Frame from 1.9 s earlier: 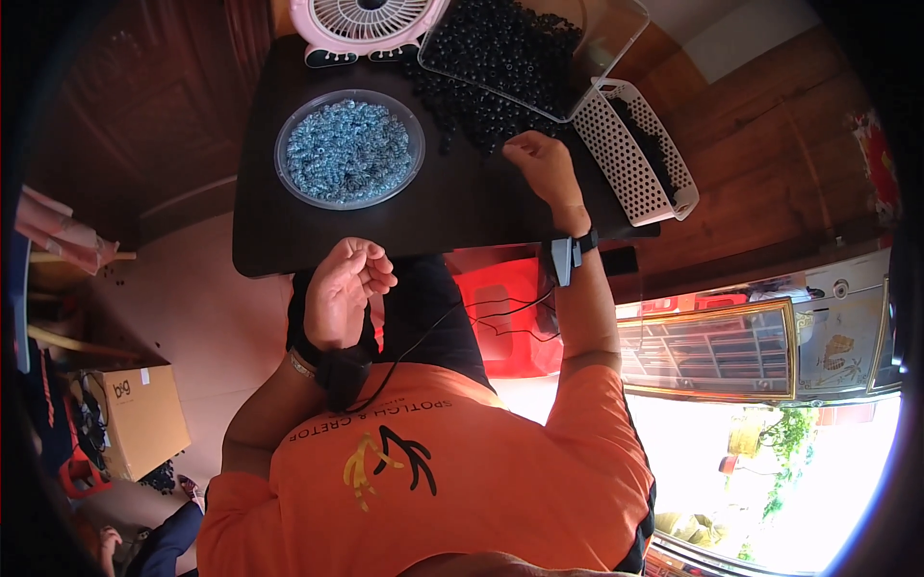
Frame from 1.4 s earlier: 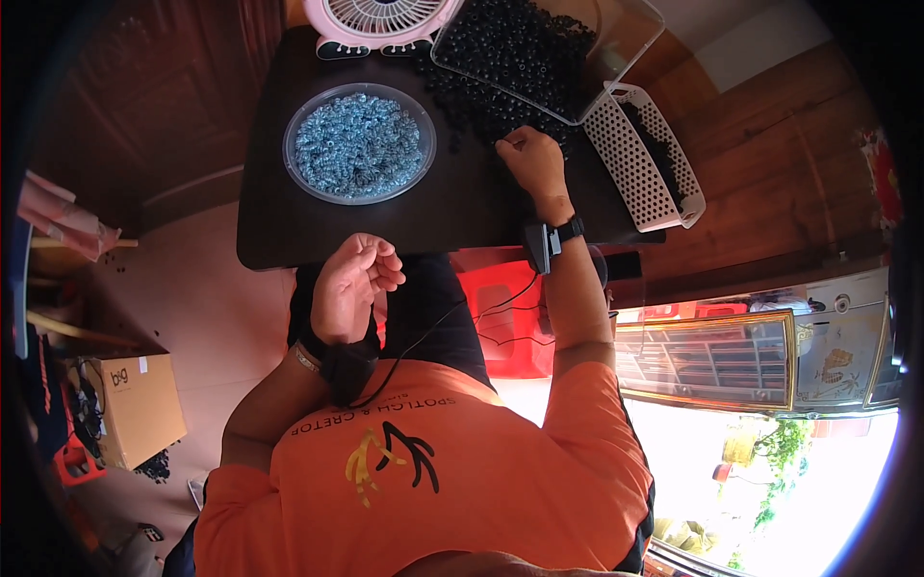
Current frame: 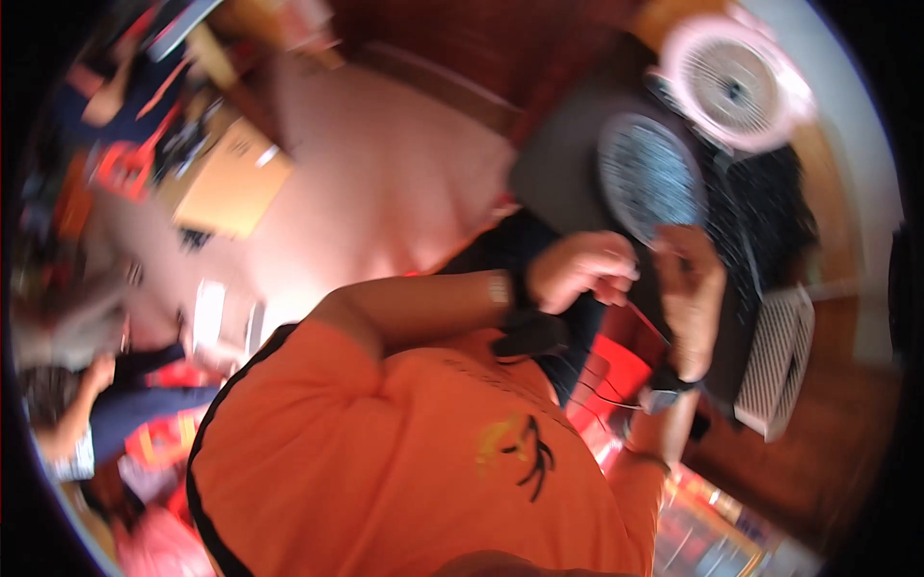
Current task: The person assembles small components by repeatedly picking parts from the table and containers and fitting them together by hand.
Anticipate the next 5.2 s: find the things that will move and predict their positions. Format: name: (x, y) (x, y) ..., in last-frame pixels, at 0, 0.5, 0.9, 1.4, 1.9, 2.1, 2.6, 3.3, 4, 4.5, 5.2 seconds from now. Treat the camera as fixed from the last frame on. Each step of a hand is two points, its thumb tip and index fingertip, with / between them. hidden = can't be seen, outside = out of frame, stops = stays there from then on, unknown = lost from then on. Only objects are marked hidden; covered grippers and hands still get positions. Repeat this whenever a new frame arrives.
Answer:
small blue metal insert: hidden hidden hidden hidden hidden hidden (682, 170) (683, 167) (683, 164) (690, 171) (661, 180)
left hand: (624, 264)/(628, 273) (640, 255)/(638, 266) (639, 260)/(641, 268) (640, 260)/(641, 270) (640, 269)/(641, 275) (620, 249)/(625, 258) (665, 159)/(665, 169) (677, 176)/(671, 178) (668, 144)/(667, 157) (669, 151)/(668, 162) (663, 126)/(673, 138)
right hand: (662, 247)/(664, 233) (660, 212)/(660, 203) (666, 215)/(669, 205) (673, 223)/(670, 209) (682, 211)/(679, 198) (664, 196)/(663, 186) (692, 175)/(694, 163) (694, 160)/(668, 176) (685, 170)/(680, 161) (691, 177)/(690, 163) (665, 179)/(684, 151)

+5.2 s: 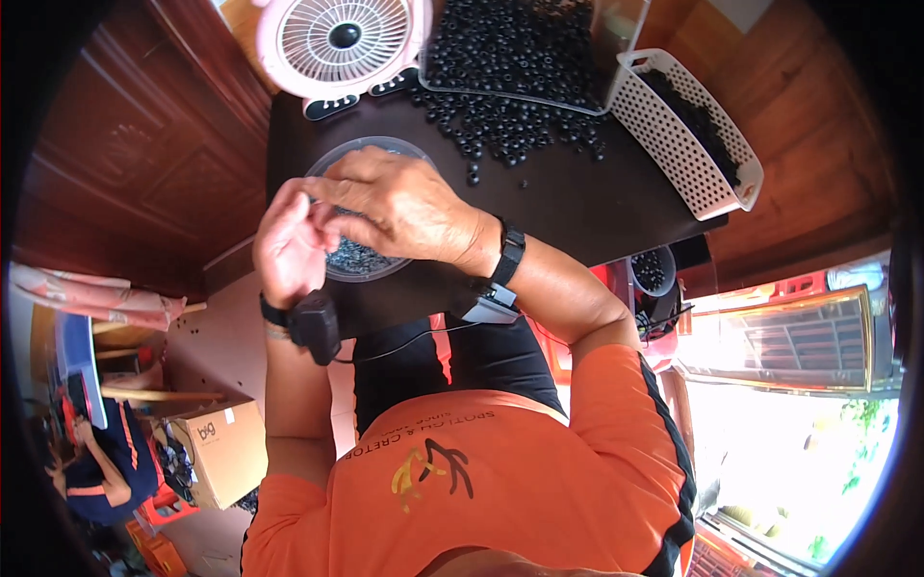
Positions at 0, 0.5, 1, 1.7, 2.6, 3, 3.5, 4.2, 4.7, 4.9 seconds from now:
black plastic shell: (332, 236) (326, 273) (378, 304) (398, 300) (381, 302) (384, 310) (397, 316) (387, 309) (399, 313) (403, 314)
small blue metal insert: (340, 228) (327, 270) (378, 301) hidden hidden hidden hidden hidden hidden hidden
black plastic cap: hidden hidden hidden hidden (394, 279) (388, 301) (398, 314) (392, 305) hidden hidden
left hand: (294, 192)/(316, 181) (310, 273)/(337, 272) (361, 303)/(382, 306) (385, 303)/(404, 304) (366, 308)/(386, 304) (370, 312)/(390, 313) (391, 313)/(404, 317) (373, 309)/(392, 311) (383, 310)/(400, 313) (383, 309)/(399, 315)
right hand: (335, 228)/(316, 192) (533, 171)/(537, 159) (503, 183)/(504, 175) (431, 264)/(419, 249) (399, 281)/(391, 263) (396, 298)/(387, 292) (410, 314)/(407, 307) (405, 311)/(385, 292) (404, 325)/(399, 300) (407, 324)/(402, 302)

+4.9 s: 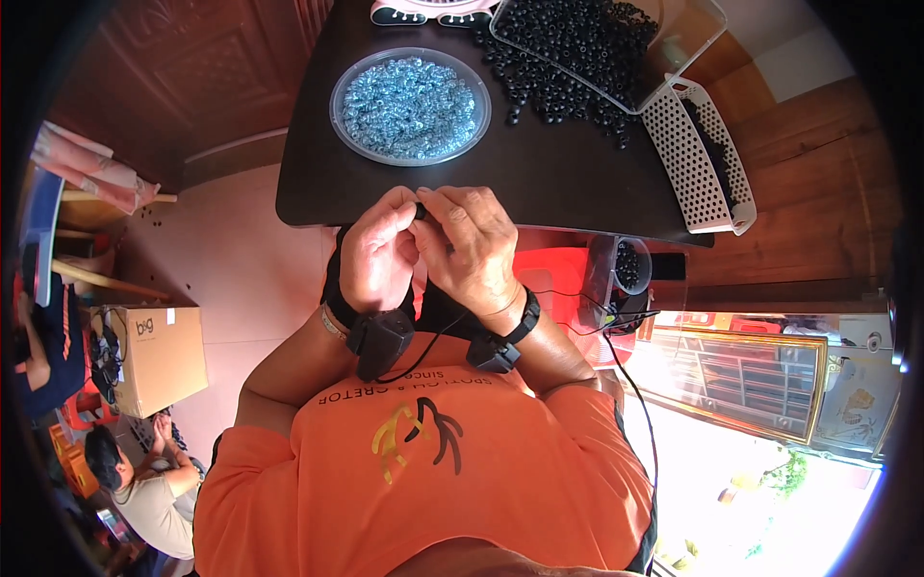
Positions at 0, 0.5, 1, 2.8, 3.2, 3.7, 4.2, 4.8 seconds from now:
left hand: (401, 201)/(415, 211) (419, 207)/(430, 218) (448, 214)/(457, 222) (320, 232)/(334, 239) (363, 211)/(382, 221) (370, 210)/(386, 223) (380, 210)/(397, 226) (406, 184)/(428, 187)
right hand: (419, 223)/(428, 194) (430, 230)/(440, 193) (440, 220)/(440, 202) (334, 248)/(329, 229) (679, 83)/(693, 75) (520, 113)/(532, 112) (517, 101)/(524, 95) (425, 197)/(429, 176)

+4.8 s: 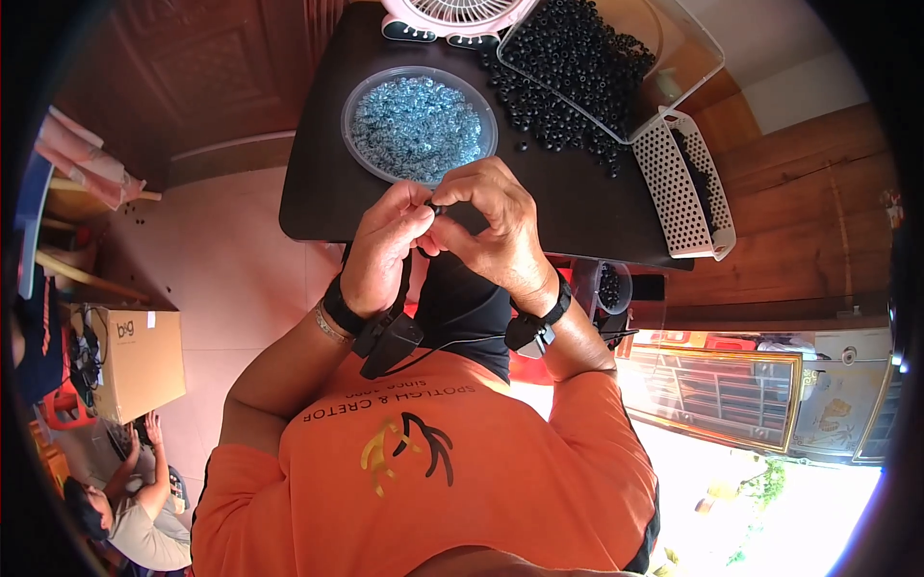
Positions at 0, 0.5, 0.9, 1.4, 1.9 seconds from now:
black plastic shell: (435, 209) (412, 215) (403, 221) (369, 201) (370, 201)
left hand: (420, 206)/(439, 210) (401, 215)/(420, 208) (389, 220)/(407, 215) (359, 202)/(373, 205) (359, 201)/(373, 204)
right hand: (436, 220)/(445, 200) (417, 230)/(416, 201) (410, 223)/(411, 203) (411, 139)/(415, 135) (436, 85)/(441, 83)

